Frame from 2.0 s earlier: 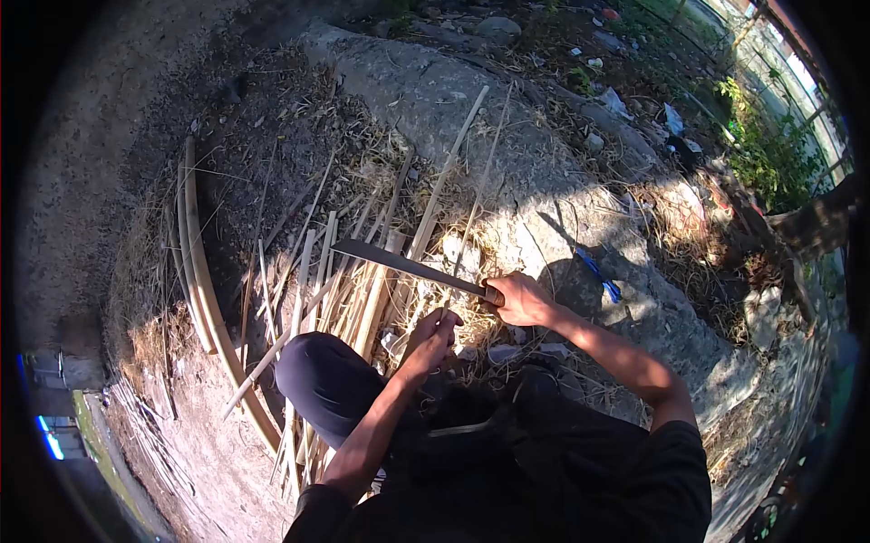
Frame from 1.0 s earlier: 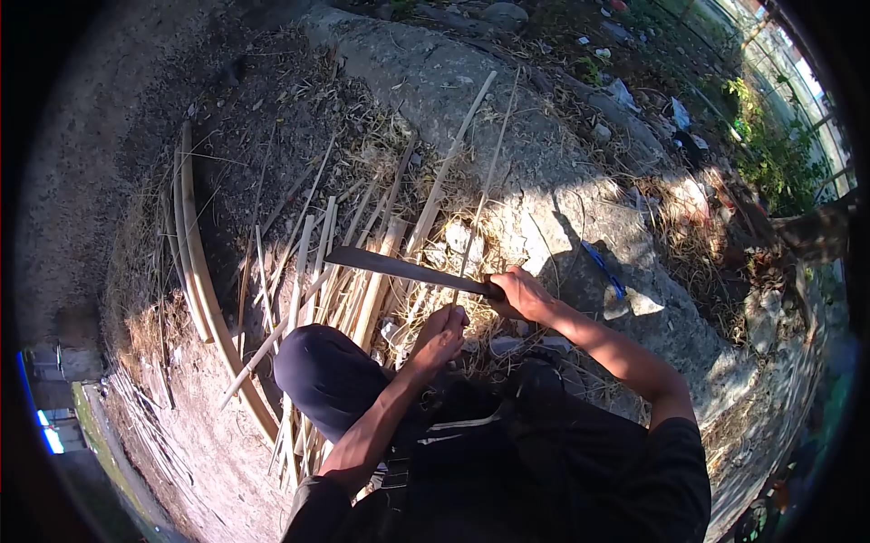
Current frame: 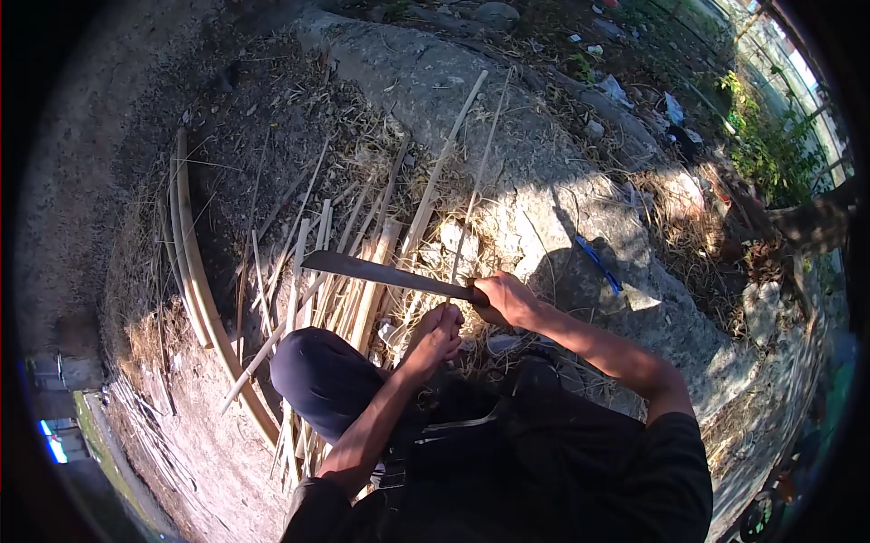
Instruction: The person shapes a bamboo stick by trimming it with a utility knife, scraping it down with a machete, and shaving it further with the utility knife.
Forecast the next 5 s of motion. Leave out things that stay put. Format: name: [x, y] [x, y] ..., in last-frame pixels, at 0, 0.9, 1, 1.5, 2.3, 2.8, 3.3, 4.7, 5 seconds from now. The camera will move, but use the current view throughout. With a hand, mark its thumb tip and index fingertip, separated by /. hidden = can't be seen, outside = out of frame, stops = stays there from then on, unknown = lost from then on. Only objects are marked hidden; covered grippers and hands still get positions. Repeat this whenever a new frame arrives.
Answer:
machete: [391, 277] [404, 265] [401, 263] [396, 283] [423, 233] [431, 233] [436, 211] [384, 300] [410, 254]
thin bamboo stick: [476, 191] [477, 192] [475, 191] [476, 193] [476, 200] [473, 202] [469, 217] [447, 243] [457, 231]
left hand: [455, 306]/[461, 322] [456, 306]/[462, 325] [455, 305]/[461, 324] [455, 309]/[461, 328] [459, 317]/[462, 334] [451, 320]/[456, 337] [443, 340]/[446, 358] [426, 364]/[429, 381] [439, 355]/[442, 371]
right hand: [483, 292]/[475, 284] [485, 289]/[483, 280] [480, 295]/[481, 288] [477, 305]/[482, 297] [491, 273]/[490, 253] [506, 263]/[504, 261] [508, 253]/[512, 254] [478, 311]/[475, 299] [496, 285]/[494, 275]

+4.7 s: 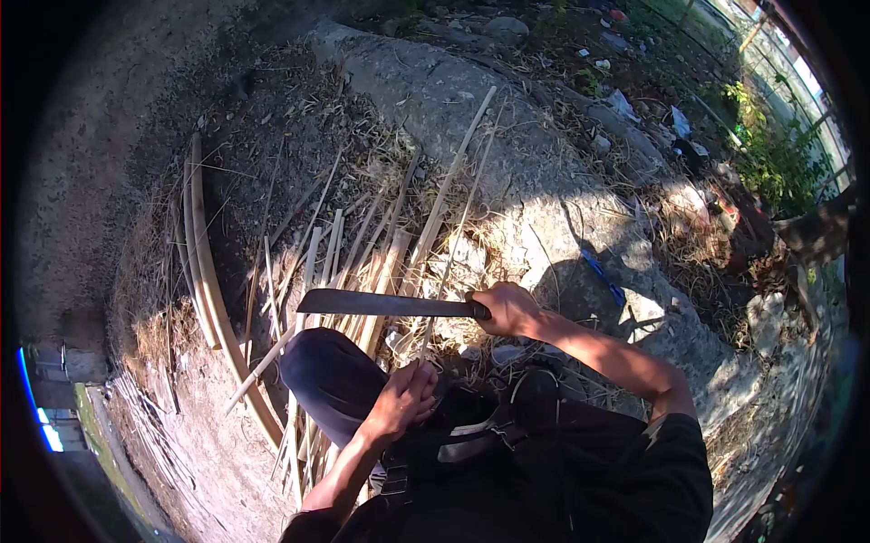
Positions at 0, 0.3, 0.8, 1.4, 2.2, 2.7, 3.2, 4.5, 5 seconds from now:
machete: [391, 305] [418, 263] [432, 244] [413, 276] [426, 253] [457, 220] [401, 290] [431, 258] [426, 267]
thin bamboo stick: [453, 251] [463, 241] [467, 236] [456, 258] [442, 288] [434, 307] [430, 313] [484, 208] [484, 208]
left hand: [430, 367]/[433, 383] [443, 358]/[445, 374] [449, 353]/[454, 370] [432, 381]/[435, 398] [422, 397]/[425, 413] [409, 416]/[411, 432] [408, 414]/[413, 431] [453, 320]/[466, 334] [453, 318]/[457, 330]
right hand: [482, 319]/[479, 307] [501, 294]/[499, 285] [506, 272]/[504, 272] [502, 280]/[503, 279] [507, 274]/[495, 258] [523, 259]/[523, 253] [496, 304]/[496, 296] [494, 304]/[496, 287] [493, 308]/[496, 299]

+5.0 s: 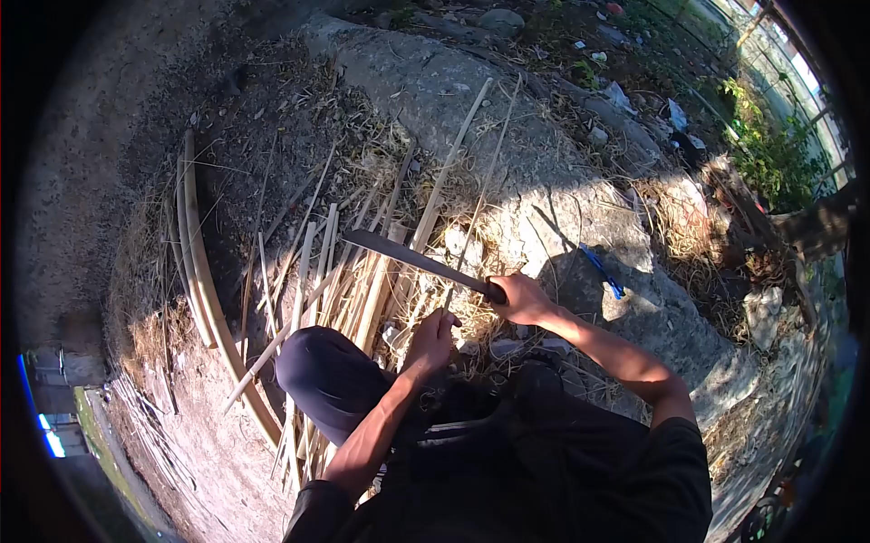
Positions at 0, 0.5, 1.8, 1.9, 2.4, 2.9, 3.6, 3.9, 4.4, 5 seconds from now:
machete: [423, 262] [408, 285] [430, 239] [414, 263] [417, 260] [419, 243] [403, 281] [403, 278] [429, 247] [406, 281]
left hand: [451, 314]/[455, 325] [448, 315]/[447, 320] [443, 328]/[444, 320] [445, 326]/[446, 320] [446, 328]/[445, 329] [435, 340]/[435, 341] [456, 317]/[457, 322] [455, 316]/[454, 317] [458, 310]/[465, 329] [456, 305]/[462, 326]
right hand: [492, 302]/[494, 293] [493, 314]/[481, 298] [496, 276]/[490, 268] [492, 296]/[481, 284] [501, 286]/[490, 275] [495, 279]/[496, 276] [487, 313]/[491, 307] [486, 320]/[482, 306] [492, 290]/[493, 282] [485, 310]/[485, 303]

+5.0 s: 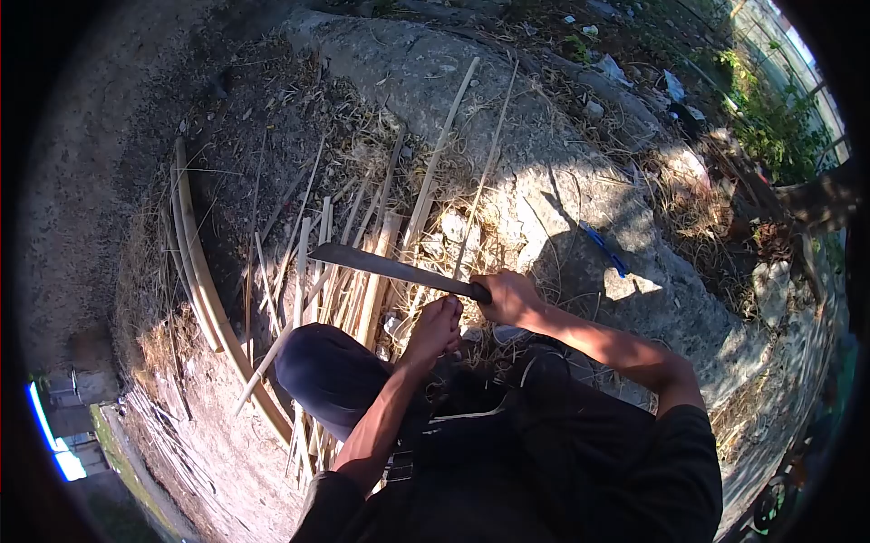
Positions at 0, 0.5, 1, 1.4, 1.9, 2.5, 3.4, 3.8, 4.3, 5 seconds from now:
machete: [400, 271] [438, 224] [401, 272] [408, 263] [420, 236] [392, 270] [403, 220] [430, 194] [437, 184] [384, 231]
thin bamboo stick: [481, 186] [479, 185] [481, 185] [482, 187] [484, 189] [473, 196] [465, 218] [455, 232] [455, 238] [419, 255]
left hand: [452, 294]/[459, 315] [452, 296]/[453, 302] [453, 297]/[460, 308] [450, 298]/[452, 306] [453, 303]/[455, 315] [431, 311]/[423, 309] [405, 342]/[402, 350] [389, 366]/[385, 371] [384, 379]/[383, 384] [339, 396]/[339, 407]
right hand: [483, 297]/[482, 290] [504, 268]/[510, 262] [491, 300]/[490, 291] [484, 297]/[484, 289] [493, 274]/[493, 268] [483, 287]/[480, 277] [494, 264]/[495, 256] [505, 228]/[505, 219] [506, 220]/[511, 212] [483, 251]/[480, 244]

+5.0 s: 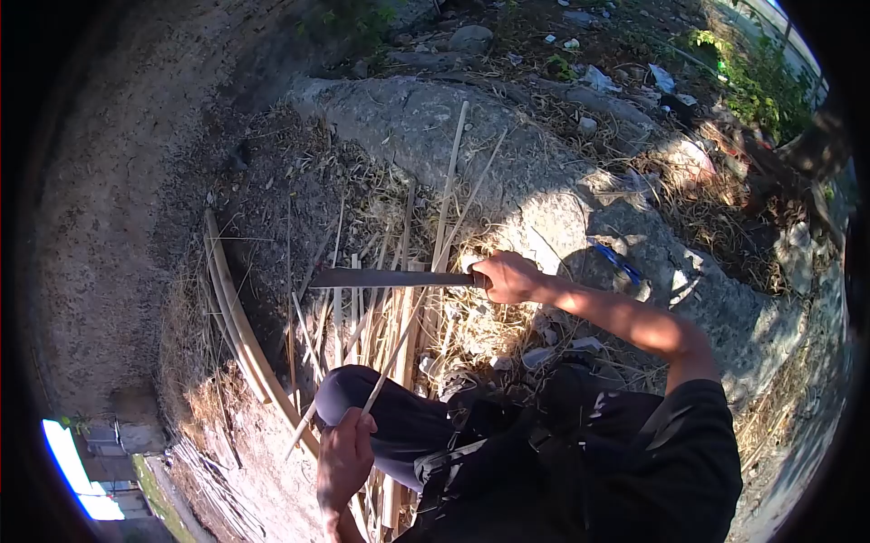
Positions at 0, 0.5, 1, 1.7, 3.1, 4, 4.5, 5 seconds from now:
machete: [400, 278] [430, 223] [458, 215] [446, 221] [480, 195] [503, 284] stops
thin bamboo stick: [424, 295] [411, 299] [392, 318] [380, 315] [378, 313] [381, 129] [331, 57] [311, 43]
blue utility knife: [616, 261] [616, 261] [616, 261] [616, 261] [616, 261] [616, 261] [596, 257] [610, 259]
left hand: [366, 418]/[367, 429] [347, 436]/[348, 445] [310, 461]/[315, 475] [301, 455]/[304, 462] [286, 449]/[286, 450] [363, 259]/[395, 287] [390, 215]/[417, 225] [385, 206]/[413, 209]
right hand: [490, 283]/[486, 278] [506, 247]/[504, 240] [519, 240]/[521, 230] [513, 254]/[517, 251] [515, 225]/[526, 230] [588, 242]/[590, 234] [612, 269]/[619, 252] [607, 262]/[615, 252]

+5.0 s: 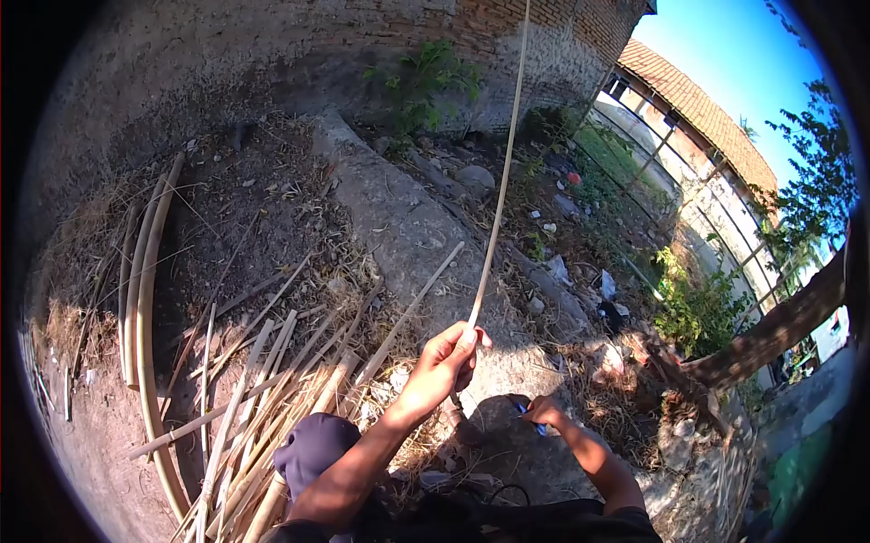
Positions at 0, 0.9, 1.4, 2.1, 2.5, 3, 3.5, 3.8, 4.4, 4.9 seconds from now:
thin bamboo stick: [506, 174] [483, 193] [447, 198] [520, 234] [541, 253] [575, 247] [382, 271] [397, 330] [509, 324] [520, 375]
blue utility knife: [533, 418] [578, 426] [588, 426] [572, 337] [576, 333] [582, 325] [581, 324] [561, 334] [604, 329] [583, 331]
left hand: [475, 333]/[490, 344] [460, 325]/[475, 338] [456, 318]/[470, 328] [507, 350]/[520, 362] [526, 384]/[534, 395] [498, 349]/[500, 355] [486, 354]/[494, 339] [491, 354]/[489, 339] [503, 337]/[497, 332] [519, 380]/[521, 387]
right hand: [523, 420]/[531, 414] [578, 425]/[573, 410] [602, 419]/[596, 396] [573, 350]/[561, 342] [538, 354]/[559, 347] [540, 348]/[562, 344] [541, 343]/[563, 340] [537, 349]/[554, 346] [574, 324]/[584, 311] [558, 336]/[568, 338]

